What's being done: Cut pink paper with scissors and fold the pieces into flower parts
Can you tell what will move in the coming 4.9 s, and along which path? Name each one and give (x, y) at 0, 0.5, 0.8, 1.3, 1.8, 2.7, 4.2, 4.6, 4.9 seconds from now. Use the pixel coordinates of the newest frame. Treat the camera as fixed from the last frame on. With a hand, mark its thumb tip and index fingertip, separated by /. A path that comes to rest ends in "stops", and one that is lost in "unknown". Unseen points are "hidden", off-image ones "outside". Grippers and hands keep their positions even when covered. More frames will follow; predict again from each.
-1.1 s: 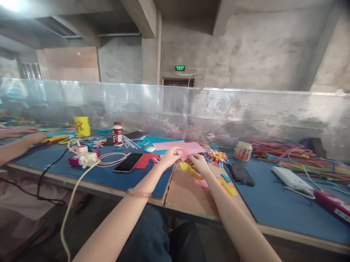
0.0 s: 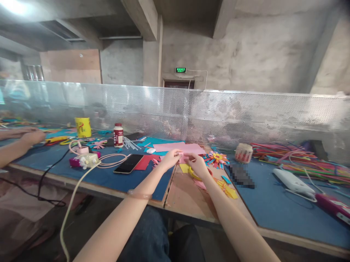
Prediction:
left hand: (183, 155)/(184, 152) (183, 157)/(182, 150) (184, 157)/(186, 155) (181, 158)/(185, 154) (183, 157)/(187, 156) (181, 162)/(186, 159) (180, 159)/(181, 152) (181, 157)/(182, 154) (181, 156)/(181, 153)

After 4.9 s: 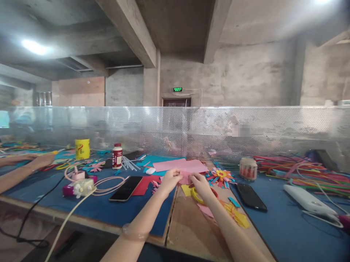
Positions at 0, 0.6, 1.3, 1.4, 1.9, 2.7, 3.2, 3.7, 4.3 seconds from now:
left hand: (183, 176)/(183, 172) (184, 177)/(186, 179) (181, 176)/(183, 175) (181, 178)/(183, 175) (183, 178)/(183, 177) (183, 180)/(183, 182) (180, 173)/(181, 177) (183, 175)/(187, 180) (181, 179)/(182, 180)
right hand: (190, 175)/(191, 181) (191, 174)/(190, 180) (186, 179)/(189, 183) (187, 179)/(188, 181) (192, 180)/(185, 177) (186, 181)/(186, 183) (184, 181)/(183, 180) (188, 178)/(187, 182) (184, 181)/(186, 184)

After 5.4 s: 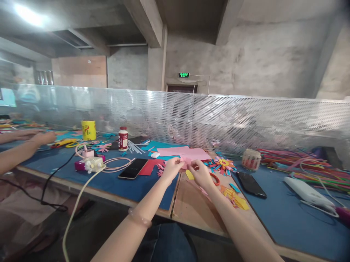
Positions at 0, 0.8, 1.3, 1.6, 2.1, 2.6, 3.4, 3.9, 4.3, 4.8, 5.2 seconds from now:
small pink paper square: (186, 164) (184, 162) (184, 163) (184, 161) (186, 160) (187, 161) (188, 160) (191, 160) (192, 161) (198, 156) (205, 169)
left hand: (186, 162)/(187, 163) (184, 161)/(184, 161) (186, 160)/(187, 162) (186, 161)/(187, 161) (187, 163)/(187, 162) (188, 162)/(188, 161) (186, 160)/(190, 161) (189, 161)/(191, 162) (190, 161)/(194, 163) (192, 162)/(193, 158) (198, 173)/(202, 166)
right hand: (188, 165)/(189, 167) (192, 164)/(188, 162) (189, 165)/(187, 161) (189, 165)/(186, 161) (190, 164)/(190, 155) (192, 163)/(190, 154) (194, 164)/(189, 164) (197, 161)/(196, 152) (193, 162)/(193, 162) (208, 151)/(202, 153) (212, 173)/(208, 173)

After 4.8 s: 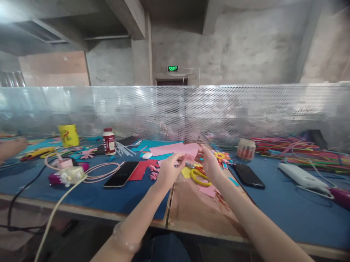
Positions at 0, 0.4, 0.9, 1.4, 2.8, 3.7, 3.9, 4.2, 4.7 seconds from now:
small pink paper square: (192, 154) (201, 168) (209, 186) (210, 188) (206, 191) (206, 191) (205, 191) (204, 191) (203, 188)
left hand: (186, 161)/(187, 157) (193, 173)/(196, 165) (195, 191)/(203, 188) (194, 196)/(201, 193) (196, 193)/(200, 194) (197, 193)/(200, 196) (197, 194)/(200, 197) (196, 192)/(200, 195) (195, 188)/(199, 189)
right hand: (202, 147)/(197, 150) (208, 173)/(204, 172) (216, 193)/(209, 183) (217, 195)/(210, 187) (208, 193)/(204, 196) (208, 195)/(203, 199) (207, 194)/(203, 197) (208, 191)/(203, 194) (208, 196)/(201, 188)

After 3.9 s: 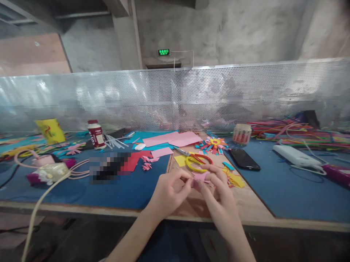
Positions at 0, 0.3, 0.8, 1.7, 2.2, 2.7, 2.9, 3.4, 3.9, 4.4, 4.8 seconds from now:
left hand: (190, 182)/(193, 185) (189, 180)/(193, 183) (188, 176)/(192, 177) (190, 177)/(194, 173) (189, 175)/(192, 170) (191, 178)/(192, 170) (189, 177)/(194, 172) (191, 177)/(192, 173) (191, 178)/(193, 173) (191, 179)/(194, 173) (190, 180)/(192, 166)
right hand: (200, 181)/(197, 185) (202, 179)/(197, 182) (201, 183)/(194, 176) (195, 184)/(191, 179) (195, 184)/(189, 177) (194, 188)/(188, 178) (199, 188)/(192, 175) (196, 174)/(192, 177) (195, 173)/(191, 177) (195, 175)/(192, 177) (197, 178)/(193, 173)

